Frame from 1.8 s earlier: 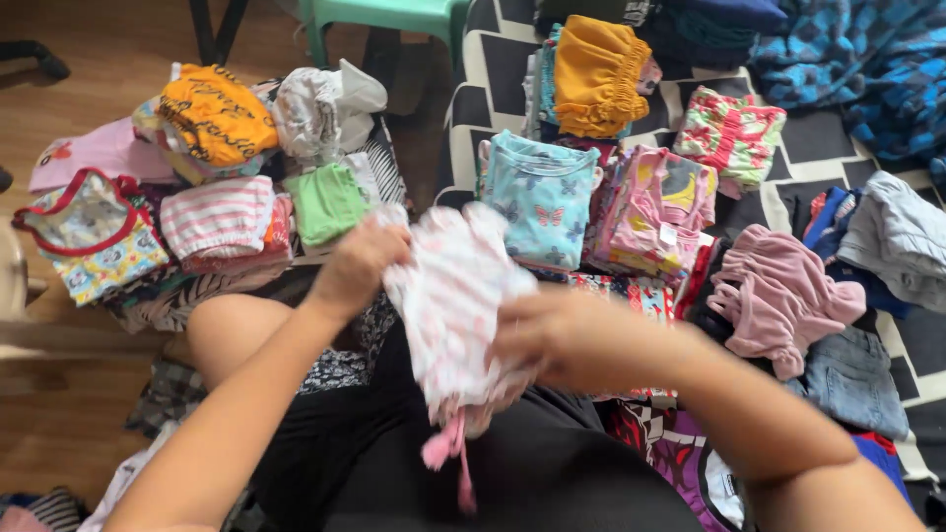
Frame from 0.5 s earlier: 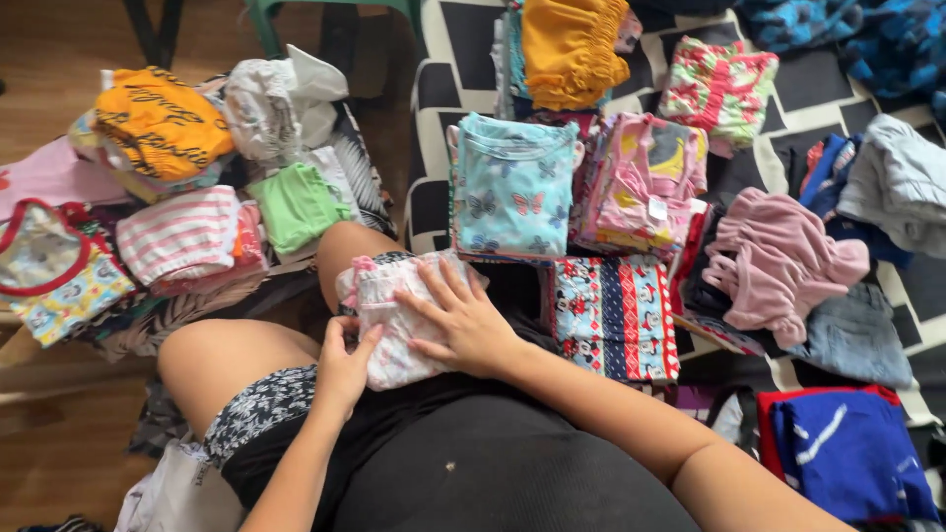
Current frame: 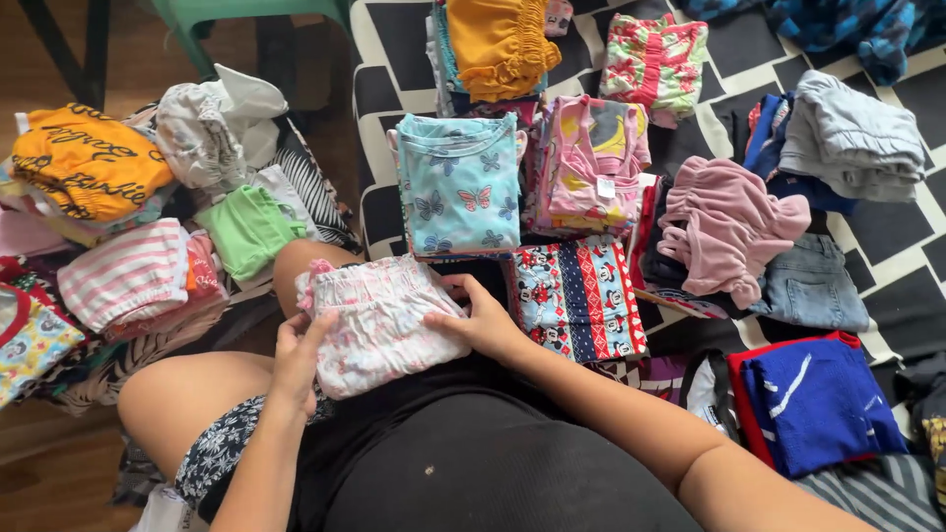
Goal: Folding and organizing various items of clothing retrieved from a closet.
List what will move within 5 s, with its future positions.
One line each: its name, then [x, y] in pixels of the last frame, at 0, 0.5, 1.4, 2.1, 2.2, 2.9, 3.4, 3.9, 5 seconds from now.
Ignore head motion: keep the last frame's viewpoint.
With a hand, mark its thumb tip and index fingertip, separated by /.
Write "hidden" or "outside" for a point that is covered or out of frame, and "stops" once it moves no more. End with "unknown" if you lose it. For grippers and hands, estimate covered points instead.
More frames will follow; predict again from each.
white and pink printed shorts: [387, 325] [384, 336] [443, 317] [438, 282] [444, 272] [536, 13] [530, 19] [511, 10] [527, 14]
white patterned bloomers: [197, 133] [197, 133] [197, 133] [197, 133] [197, 133] [197, 133] [197, 133] [197, 133] [164, 118]
left hand: [329, 315]/[317, 314] [351, 331]/[363, 305] [431, 314]/[439, 216] [378, 284]/[394, 251] [407, 294]/[413, 249] [542, 67]/outside [534, 56]/outside [526, 72]/outside [177, 144]/[131, 131]
right hand: [426, 324]/[441, 280] [434, 347]/[435, 278] [475, 314]/[452, 290] [497, 232]/[463, 239] [506, 216]/[465, 230] outside outside [497, 30]/outside [472, 53]/outside

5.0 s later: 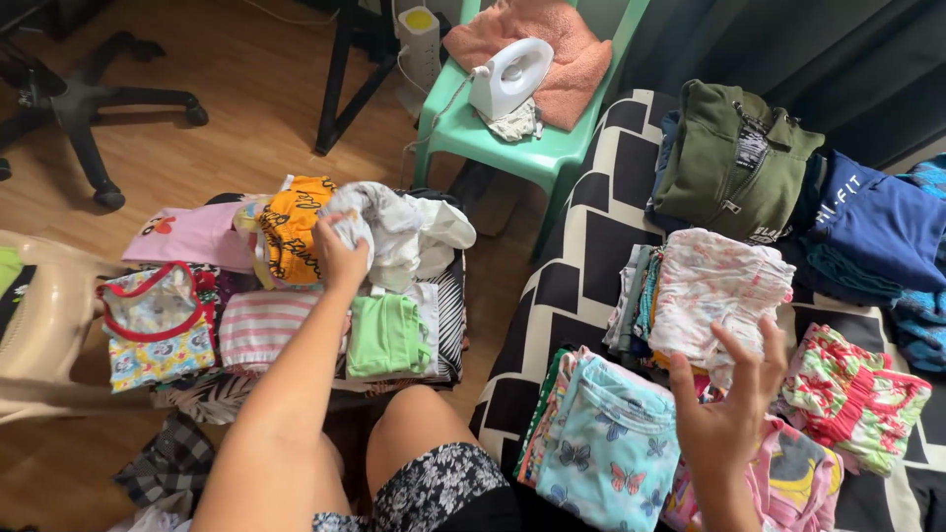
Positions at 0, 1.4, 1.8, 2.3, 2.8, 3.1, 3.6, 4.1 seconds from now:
white and pink printed shorts: [717, 296] [717, 296] [717, 296] [719, 306] [718, 273] [861, 278] [930, 348] [714, 292]
white patterned bloomers: [370, 222] outside outside [557, 519] [598, 387] [688, 329] [720, 316] hidden
mustard ruffled shorts: [665, 359] [665, 359] [665, 359] [711, 421] [694, 318] [808, 317] [862, 343] hidden
left hand: [364, 240]/[341, 219] outside outside/[523, 524] [529, 481]/[551, 455] [563, 346]/[594, 352] [657, 289]/[682, 306] [699, 273]/[719, 294] [669, 284]/[688, 298]
right hand: [671, 357]/[713, 328] outside/[521, 506] outside/[566, 501] [677, 428]/[714, 371] [714, 331]/[722, 312] [904, 359]/[862, 319] outside/[923, 346] [685, 346]/[709, 303]

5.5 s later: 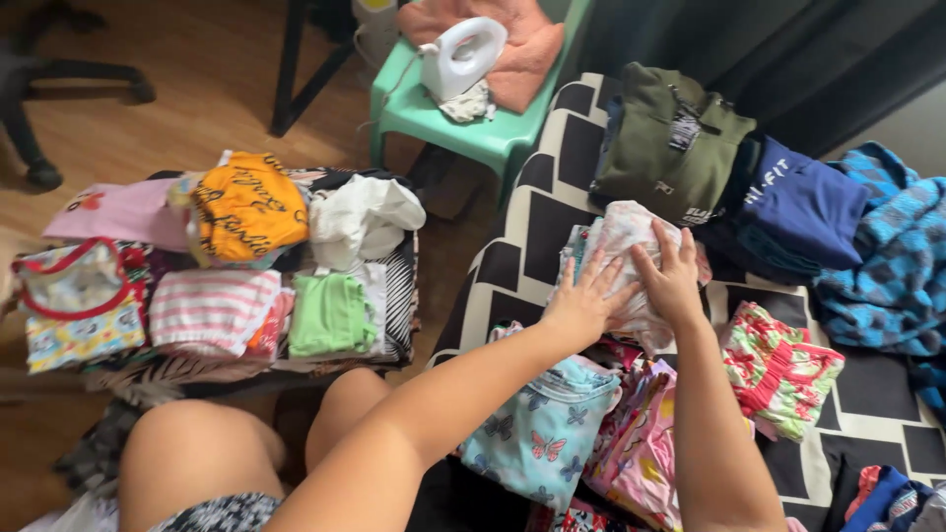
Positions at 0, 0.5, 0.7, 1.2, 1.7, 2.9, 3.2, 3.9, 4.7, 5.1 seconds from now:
orange Barbie shorts: [251, 205] [251, 205] [249, 201] [248, 199] [356, 328] [705, 275] [673, 287] [652, 264] [659, 286] [659, 286]
teal garment with pink trim: hidden hidden hidden hidden [251, 231] [251, 231] [251, 231] [251, 231] [211, 243] [212, 490]
left hand: [622, 319]/[640, 279] [334, 217]/[297, 210] [246, 229]/[194, 238] [241, 214]/[215, 214] [334, 342]/[354, 299] [648, 255]/[643, 233] [626, 298]/[616, 261] [337, 239]/[310, 214] [146, 223]/[170, 210] [118, 514]/[147, 485]
right hand: [638, 251]/[655, 221] [631, 259]/[669, 218] [580, 282]/[619, 243] [451, 336]/[466, 304] [393, 379]/[441, 292] [784, 270]/[762, 255] [743, 279]/[728, 273] [608, 276]/[649, 227] [360, 358]/[376, 308] [263, 481]/[246, 460]

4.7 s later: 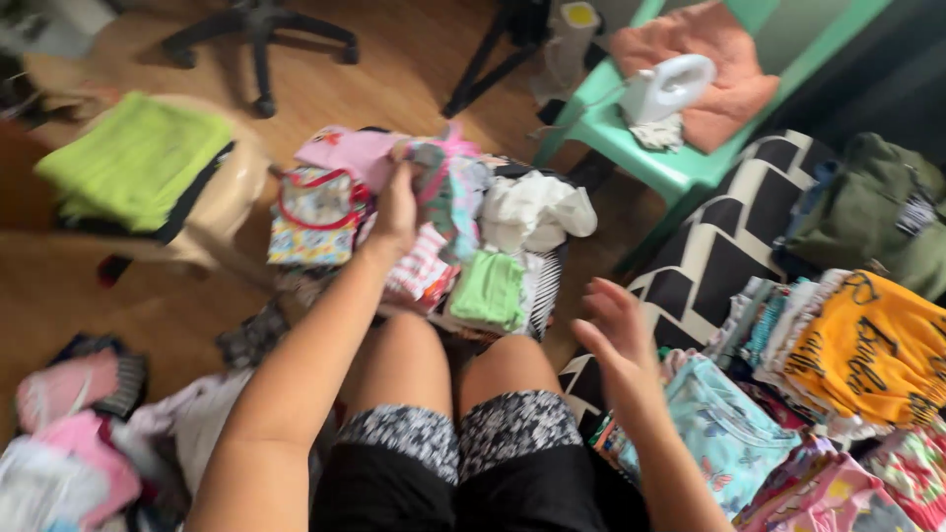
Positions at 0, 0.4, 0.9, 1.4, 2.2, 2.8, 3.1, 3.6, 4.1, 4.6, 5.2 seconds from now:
teal garment with pink trim: [448, 192] [426, 388] [360, 469] [362, 428] [234, 425] [206, 461] [220, 450] stops
yellow cartoon print shorts: [422, 175] [422, 175] [422, 175] [422, 175] [422, 175] [422, 175] [420, 190] [426, 182] [484, 357] outside outside
left hand: [411, 162]/[430, 157] [343, 385]/[366, 371] [233, 499]/[293, 450] [312, 452]/[313, 420] [217, 447]/[232, 432] [249, 446]/[243, 465] [301, 363]/[274, 357] [370, 321]/[367, 312] [450, 353]/[470, 333] [537, 514]/[583, 475] [529, 506]/[559, 427]
right hand: [587, 326]/[596, 288] [466, 401]/[440, 379] [425, 477]/[398, 428] [398, 422]/[386, 409] [421, 372]/[392, 364] [452, 230]/[450, 231] [448, 206]/[463, 208] [431, 193]/[437, 181] [429, 523]/[433, 508] outside/[657, 501] outside/[659, 513]

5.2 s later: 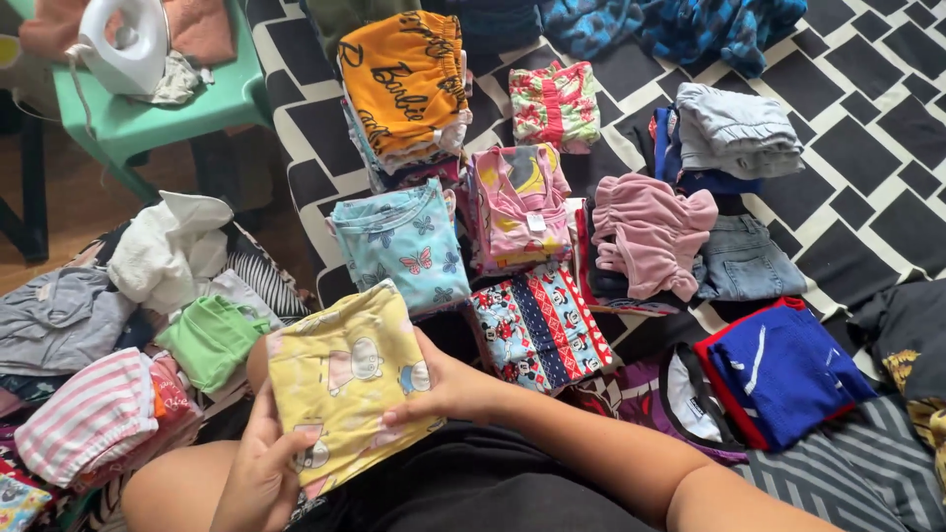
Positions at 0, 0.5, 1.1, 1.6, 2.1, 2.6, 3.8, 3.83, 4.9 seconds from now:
yellow cartoon print shorts: [352, 384] [385, 358] [391, 242] [416, 84] [407, 75] [416, 83] stops
light grey garment: [59, 321] [59, 321] [59, 321] [59, 321] [59, 321] [59, 321] [75, 318] [66, 320] outside
left hand: [313, 434]/[291, 364] [343, 417]/[334, 353] [376, 249]/[369, 222] [401, 115]/[393, 103] [401, 109]/[366, 72] [411, 111]/[392, 88] [65, 325]/[74, 340] [44, 322]/[59, 332] outside
right hand: [390, 419]/[382, 324] [422, 334]/[400, 292] [439, 221]/[428, 184] [447, 89]/[457, 43] [445, 71]/[441, 13] [416, 91]/[409, 48] [395, 82]/[408, 30] [391, 81]/[404, 31] [233, 405]/[196, 442]

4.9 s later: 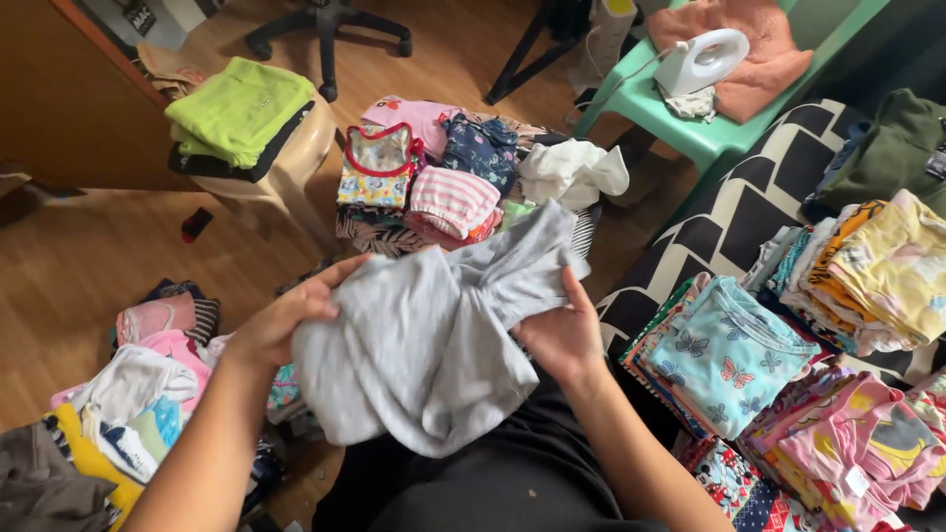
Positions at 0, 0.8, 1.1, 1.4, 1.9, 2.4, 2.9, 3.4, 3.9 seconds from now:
light grey garment: [436, 332] [464, 300] [541, 262] [511, 268] [447, 317] [448, 317] [419, 312] [501, 322] [350, 188]
left hand: [336, 320]/[373, 283] [438, 295]/[384, 269] [509, 247]/[441, 209] [499, 250]/[428, 215] [370, 333]/[365, 298] [486, 345]/[456, 281] [314, 315]/[339, 291] [323, 358]/[294, 352] [342, 174]/[367, 145]
right hand: [561, 273]/[519, 263] [552, 281]/[498, 277] [578, 296]/[499, 285] [533, 280]/[506, 277] [521, 301]/[497, 288] [520, 306]/[490, 291] [556, 288]/[510, 274] [653, 297]/[620, 267] [451, 256]/[471, 122]

